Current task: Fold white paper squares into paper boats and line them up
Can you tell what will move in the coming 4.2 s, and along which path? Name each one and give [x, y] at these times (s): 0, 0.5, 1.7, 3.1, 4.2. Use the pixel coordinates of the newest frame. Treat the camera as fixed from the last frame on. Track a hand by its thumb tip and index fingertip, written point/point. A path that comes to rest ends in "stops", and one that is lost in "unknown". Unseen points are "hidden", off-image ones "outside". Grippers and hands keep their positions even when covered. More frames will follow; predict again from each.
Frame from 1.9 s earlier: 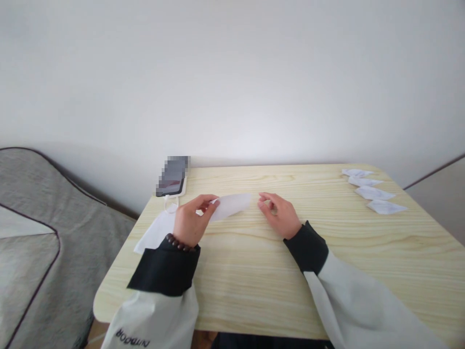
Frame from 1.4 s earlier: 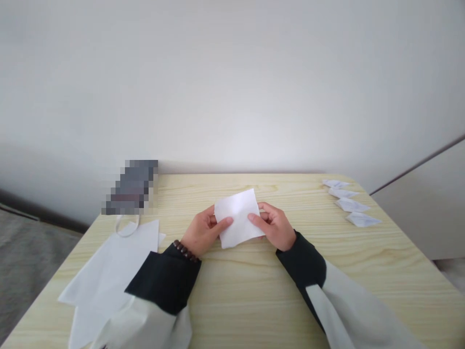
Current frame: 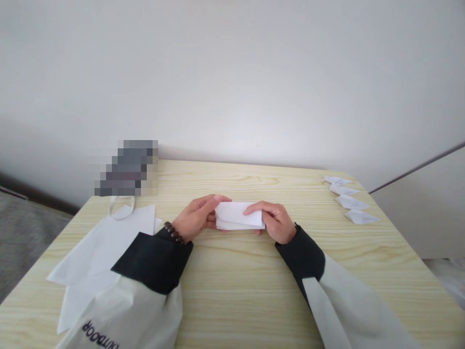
white paper square: [240, 216] [239, 218] [238, 210] [239, 209] [238, 204]
left hand: [224, 198]/[230, 203] [232, 208]/[228, 202] [231, 202]/[227, 212] [229, 199]/[226, 210] [227, 203]/[227, 204]
right hand: [258, 213]/[244, 216] [251, 211]/[243, 201] [250, 204]/[247, 197] [253, 204]/[252, 194] [257, 199]/[257, 192]

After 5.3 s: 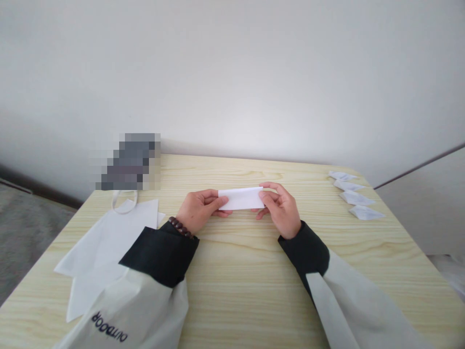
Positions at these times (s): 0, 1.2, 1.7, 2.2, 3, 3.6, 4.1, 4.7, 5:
white paper square: [240, 199] [238, 196] [238, 193] [233, 203] [242, 206] [242, 209] stops
left hand: [231, 199]/[228, 201] [228, 194]/[222, 188] [236, 203]/[226, 184] [226, 199]/[224, 183] [234, 202]/[235, 203] [234, 206]/[236, 200] [232, 201]/[234, 192] [232, 201]/[231, 196] [232, 202]/[231, 197]
right hand: [259, 193]/[261, 187] [257, 206]/[252, 190] [254, 205]/[251, 190] [249, 209]/[247, 192] [252, 208]/[246, 209] [259, 202]/[249, 197] [261, 208]/[246, 210] [254, 204]/[245, 198] [251, 207]/[245, 200]

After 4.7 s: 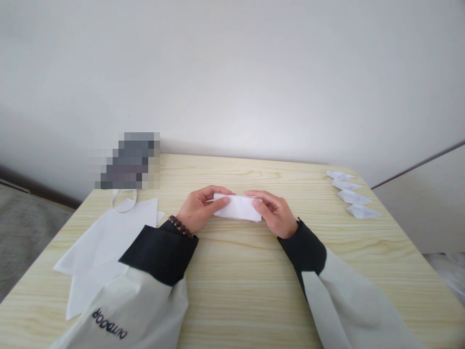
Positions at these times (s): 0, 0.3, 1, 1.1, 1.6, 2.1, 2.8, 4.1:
white paper square: [238, 207] [238, 207] [237, 207] [237, 207] [237, 208] [236, 209] [235, 209] [226, 202]
left hand: [231, 200]/[230, 195] [231, 201]/[230, 196] [232, 201]/[229, 198] [232, 201]/[229, 198] [233, 202]/[228, 196] [234, 202]/[231, 198] [233, 202]/[229, 197] [223, 191]/[219, 189]
right hand: [253, 203]/[244, 197] [250, 206]/[244, 199] [250, 207]/[245, 202] [250, 207]/[245, 201] [250, 207]/[244, 202] [249, 208]/[242, 204] [249, 208]/[242, 202] [261, 197]/[261, 205]

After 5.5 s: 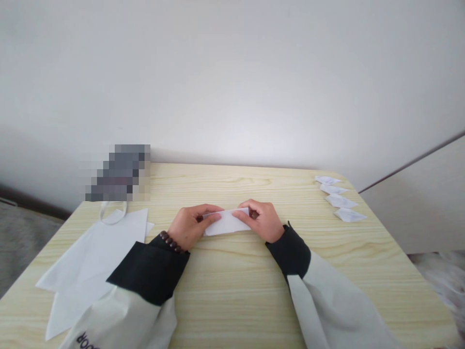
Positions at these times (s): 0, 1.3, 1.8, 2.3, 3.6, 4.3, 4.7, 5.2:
left hand: [222, 215]/[223, 215] [223, 218]/[228, 210] [222, 220]/[231, 215] [220, 218]/[232, 216] [223, 221]/[232, 215] [224, 220]/[232, 213] [228, 217]/[228, 208] [223, 212]/[223, 207]
right hand: [233, 214]/[236, 214] [238, 211]/[239, 213] [243, 223]/[233, 220] [244, 224]/[234, 223] [243, 224]/[234, 224] [247, 223]/[244, 226] [240, 217]/[237, 213] [233, 213]/[233, 209]

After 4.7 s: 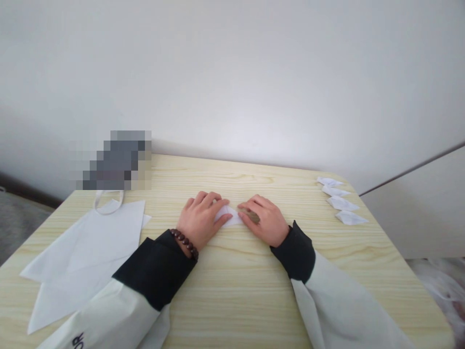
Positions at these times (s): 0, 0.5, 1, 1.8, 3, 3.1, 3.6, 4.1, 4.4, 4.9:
white paper square: [230, 215] [227, 213] [225, 220] [226, 220] [227, 224] [228, 226] [234, 228] [238, 218] [234, 208] [235, 204]
left hand: [229, 213]/[229, 204] [224, 208]/[224, 203] [231, 211]/[233, 213] [226, 208]/[228, 211] [227, 209]/[229, 216] [227, 211]/[229, 218] [225, 217]/[236, 218] [227, 216]/[235, 217] [221, 213]/[231, 208] [229, 217]/[234, 206]
right hand: [241, 214]/[238, 209] [234, 209]/[234, 206] [237, 213]/[237, 215] [251, 208]/[249, 212] [248, 211]/[247, 216] [251, 210]/[249, 214] [250, 207]/[249, 210] [248, 207]/[247, 197] [244, 217]/[240, 206] [247, 212]/[243, 212]

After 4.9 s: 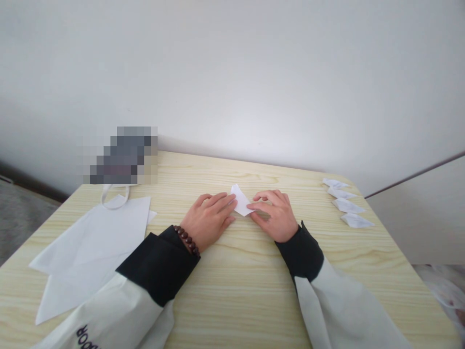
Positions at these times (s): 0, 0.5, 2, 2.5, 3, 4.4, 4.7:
white paper square: [240, 203] [238, 199] [233, 200] [233, 201] [232, 199] stops
left hand: [233, 215]/[238, 204] [235, 218]/[239, 205] [229, 214]/[235, 213] [228, 210]/[231, 213] [229, 210]/[231, 211] [230, 211]/[232, 208] [229, 213]/[236, 214]
right hand: [251, 211]/[247, 211] [247, 208]/[248, 210] [243, 209]/[247, 212] [249, 216]/[245, 216] [242, 207]/[246, 214] stops

